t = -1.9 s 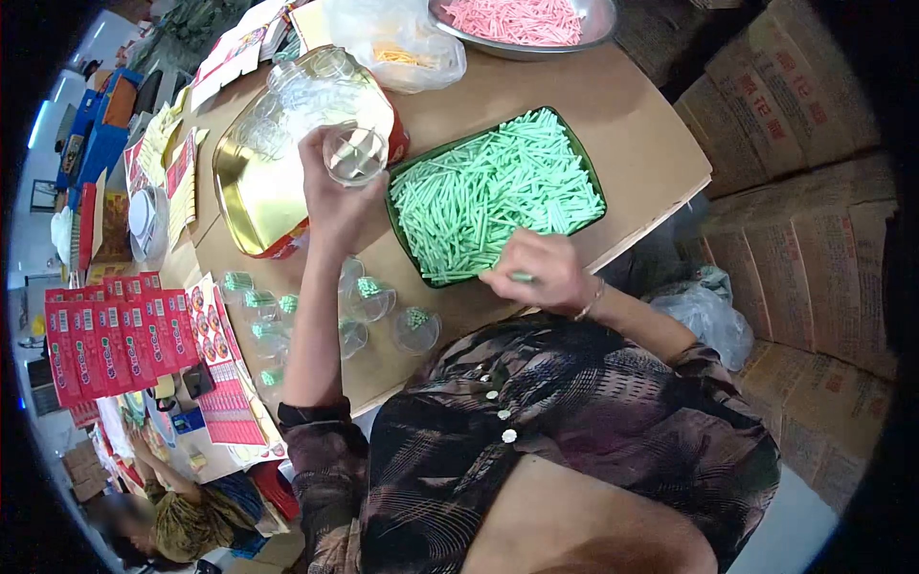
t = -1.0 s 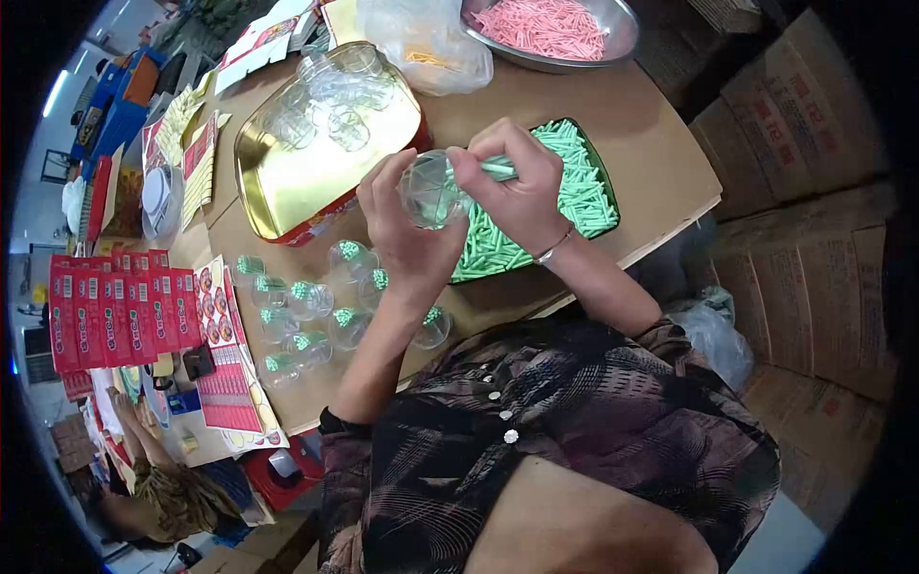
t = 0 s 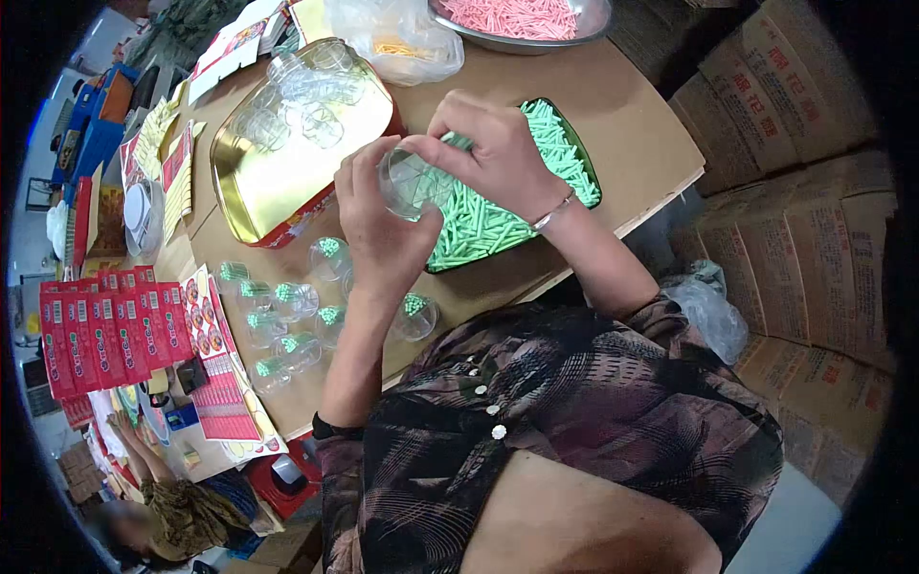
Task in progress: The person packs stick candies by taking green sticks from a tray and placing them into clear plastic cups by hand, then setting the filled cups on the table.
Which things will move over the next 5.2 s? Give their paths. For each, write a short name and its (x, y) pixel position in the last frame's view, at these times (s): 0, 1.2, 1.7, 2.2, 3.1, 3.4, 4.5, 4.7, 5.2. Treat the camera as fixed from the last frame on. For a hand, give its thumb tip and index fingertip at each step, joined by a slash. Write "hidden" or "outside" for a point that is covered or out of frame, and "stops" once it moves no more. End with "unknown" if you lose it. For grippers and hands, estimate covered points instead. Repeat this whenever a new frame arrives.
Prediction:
clear plastic cup: (416, 181) (401, 189) (359, 222) (415, 208) (248, 217) (221, 246) stops
bunch of green stick candies: (448, 151) (418, 196) (382, 212) (425, 209) (272, 195) (230, 246) (218, 244) stops
left hand: (423, 205)/(398, 142) (443, 206)/(378, 155) (399, 233)/(339, 191) (441, 223)/(396, 170) (286, 205)/(231, 199) (218, 232)/(195, 230) (492, 202)/(464, 195) (473, 198)/(456, 198) (474, 204)/(454, 150)
right hand: (411, 146)/(444, 145) (431, 234)/(419, 148) (515, 196)/(517, 191) (476, 171)/(476, 170) (503, 147)/(498, 110) (541, 179)/(533, 159) (535, 175)/(531, 159) (539, 168)/(536, 148) (474, 157)/(470, 158)

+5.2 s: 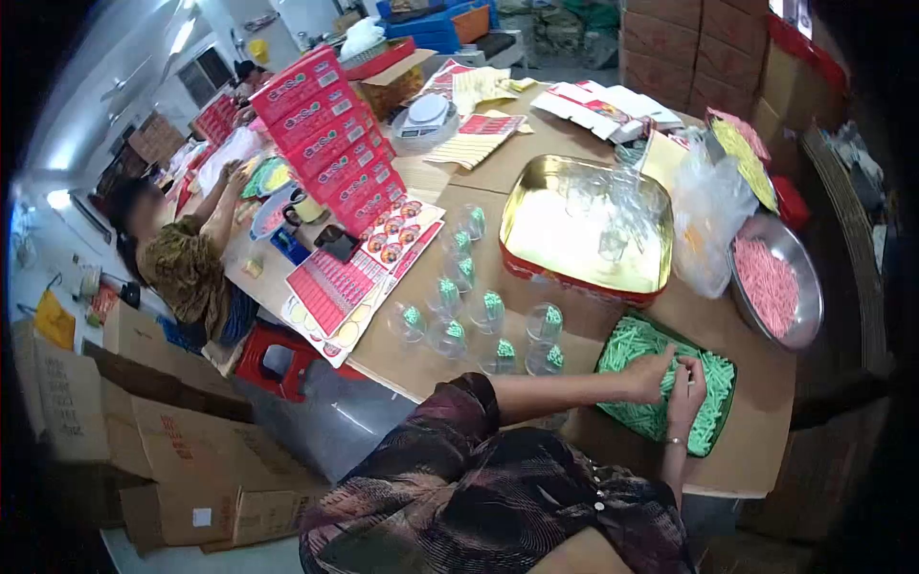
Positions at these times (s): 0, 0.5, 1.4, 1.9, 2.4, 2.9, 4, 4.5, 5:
clear plastic cup: (612, 241) (612, 241) (612, 241) (612, 241) (612, 241) (612, 241) (614, 232) (656, 332) (669, 349)
bunch of green stick candies: (675, 376) (706, 379) (691, 364) (689, 361) (688, 370) (690, 366) (693, 389) (709, 356) (704, 370)
left hand: (647, 388)/(669, 346) (649, 395)/(678, 345) (690, 350)/(680, 360) (685, 354)/(676, 361) (689, 352)/(683, 369) (691, 357)/(682, 366) (621, 251)/(598, 222) (657, 357)/(663, 311) (675, 377)/(676, 327)
right hand: (680, 364)/(677, 362) (696, 361)/(693, 374) (695, 363)/(693, 362) (692, 371)/(690, 368) (689, 367)/(688, 365) (696, 371)/(689, 375) (688, 376)/(689, 384) (713, 340)/(710, 347) (691, 350)/(702, 362)

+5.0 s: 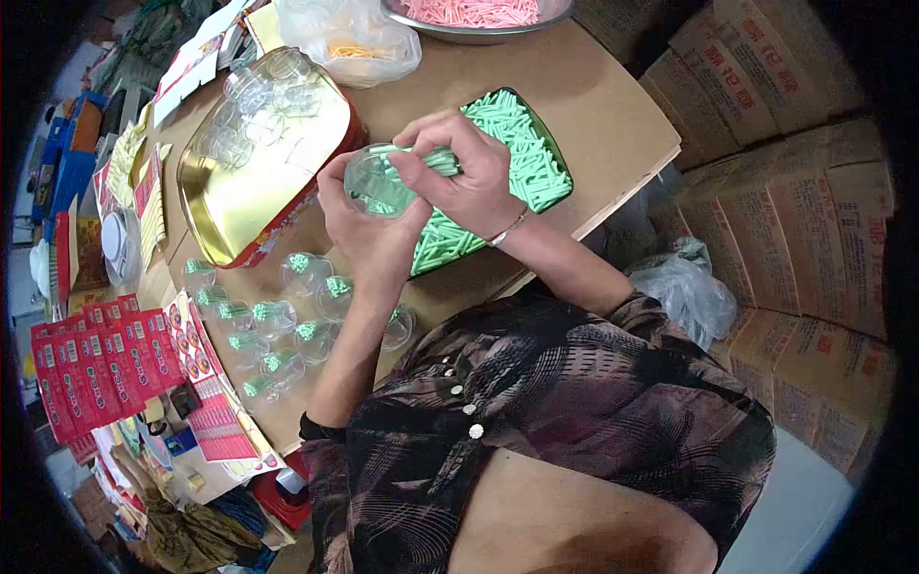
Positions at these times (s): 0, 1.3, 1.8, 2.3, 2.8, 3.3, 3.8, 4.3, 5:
clear plastic cup: (381, 181) (390, 180) (375, 178) (286, 241) (299, 407) (292, 396) stops
bunch of green stick candies: (428, 161) (409, 171) (388, 178) (287, 241) (295, 399) stops
left hand: (423, 191)/(361, 156) (421, 195)/(370, 154) (414, 193)/(355, 155) (352, 232)/(283, 210) (308, 392)/(282, 408) (416, 237)/(353, 237) (467, 244)/(449, 213) (485, 215)/(496, 181) (458, 210)/(451, 186)
right hand: (390, 162)/(416, 156) (439, 136)/(439, 111) (412, 214)/(392, 169) (486, 161)/(476, 148) (492, 156)/(482, 148) (535, 154)/(532, 144) (507, 185)/(508, 183) (547, 151)/(539, 143) (450, 171)/(456, 165)

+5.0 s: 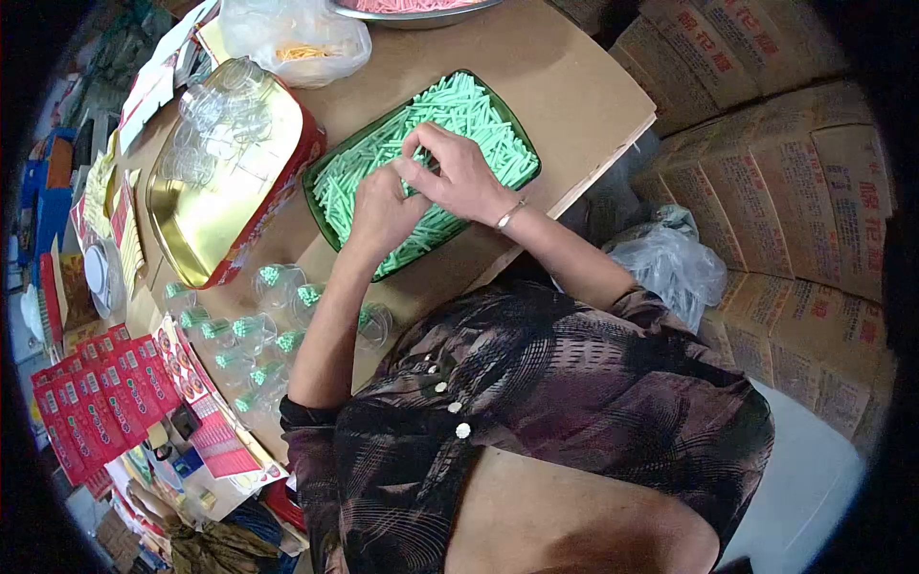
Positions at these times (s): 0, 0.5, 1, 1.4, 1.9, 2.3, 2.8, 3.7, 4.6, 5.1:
clear plastic cup: hidden hidden hidden hidden hidden (220, 152) (363, 240) (380, 229) (384, 217) (375, 218)
bunch of green stick candies: (418, 164) (437, 135) (401, 145) (369, 159) (392, 152) (458, 267) (423, 241) (424, 201) (394, 185) (377, 204)
left hand: (421, 204)/(412, 179) (412, 190)/(383, 147) (399, 140)/(398, 139) (377, 136)/(382, 151) (377, 152)/(388, 160) (259, 178)/(239, 155) (384, 253)/(344, 182) (413, 234)/(337, 163) (409, 222)/(357, 146) (419, 218)/(342, 146)
right hand: (404, 166)/(411, 158) (412, 143)/(420, 143) (401, 130)/(403, 140) (393, 132)/(392, 145) (384, 143)/(401, 151) (448, 262)/(470, 263) (404, 226)/(423, 230) (386, 195)/(408, 193) (370, 179)/(394, 172) (365, 203)/(374, 178)

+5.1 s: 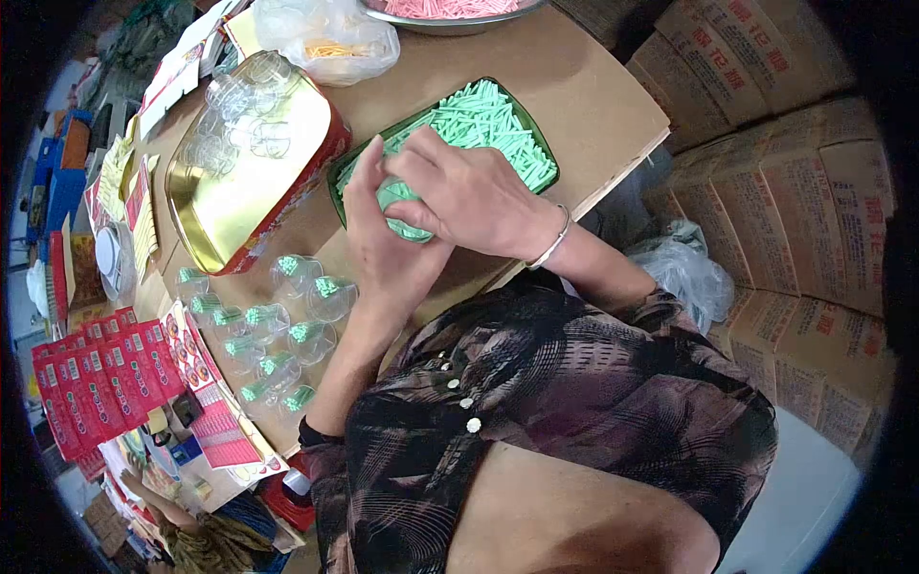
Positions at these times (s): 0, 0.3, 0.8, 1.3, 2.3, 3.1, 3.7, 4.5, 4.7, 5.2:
clear plastic cup: (409, 205) (407, 198) (344, 214) (150, 261) (180, 259) stops
bunch of green stick candies: (412, 192) (428, 187) (361, 205) (146, 251) (175, 252) stops
bunch of green stick candies: hidden hidden hidden hidden hidden (434, 160) (434, 159) (461, 131) (494, 119) (451, 141)
left hand: (444, 214)/(376, 139) (444, 209)/(366, 140) (376, 218)/(293, 172) (149, 240)/(137, 256) (433, 228)/(401, 215) (431, 192)/(419, 165) (445, 186)/(394, 119) (442, 139)/(441, 134) (438, 141)/(425, 128) (444, 138)/(440, 145)
right hand: (395, 195)/(405, 172) (438, 144)/(437, 122) (466, 151)/(465, 147) (466, 152)/(465, 149) (488, 147)/(488, 141) (422, 161)/(421, 147) (419, 154)/(419, 158) (454, 119)/(455, 124) (473, 108)/(474, 116) (443, 122)/(442, 129)

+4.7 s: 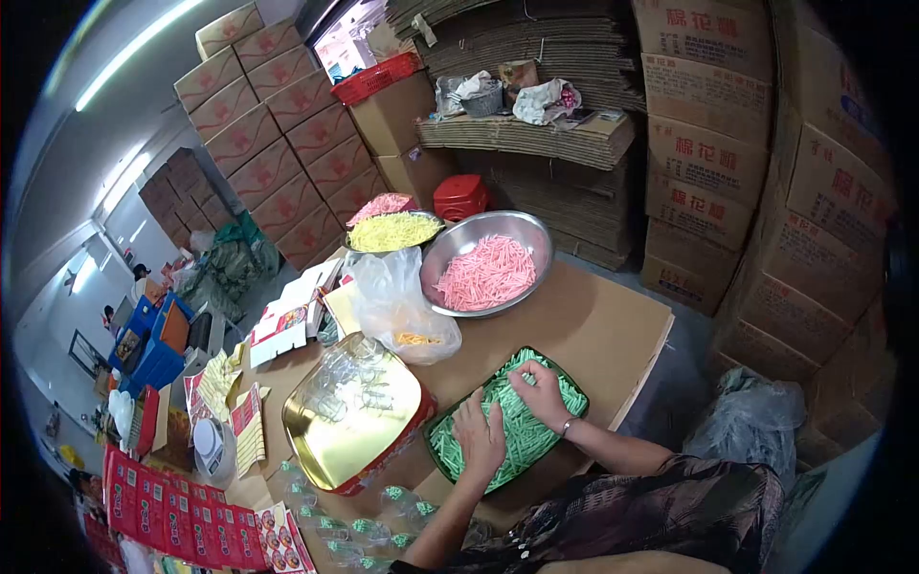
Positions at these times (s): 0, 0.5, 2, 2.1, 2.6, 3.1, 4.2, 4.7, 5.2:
clear plastic cup: hidden hidden (319, 403) (325, 402) (334, 414) (453, 413) (466, 415) stops
bunch of green stick candies: (527, 379) (499, 401) (523, 421) (525, 421) (526, 413) (530, 392) (500, 403) (488, 399) (483, 409)
left hand: (492, 402)/(484, 395) (492, 401)/(492, 405) (338, 408)/(310, 417) (338, 404)/(313, 410) (352, 420)/(329, 404) (474, 426)/(445, 395) (488, 422)/(452, 399) stops
right hand: (512, 375)/(514, 380) (494, 389)/(495, 393) (514, 420)/(522, 420) (516, 417)/(524, 416) (514, 412)/(523, 411) (516, 395)/(528, 397) (483, 402)/(497, 402) (475, 394)/(486, 394) (487, 397)/(483, 382)

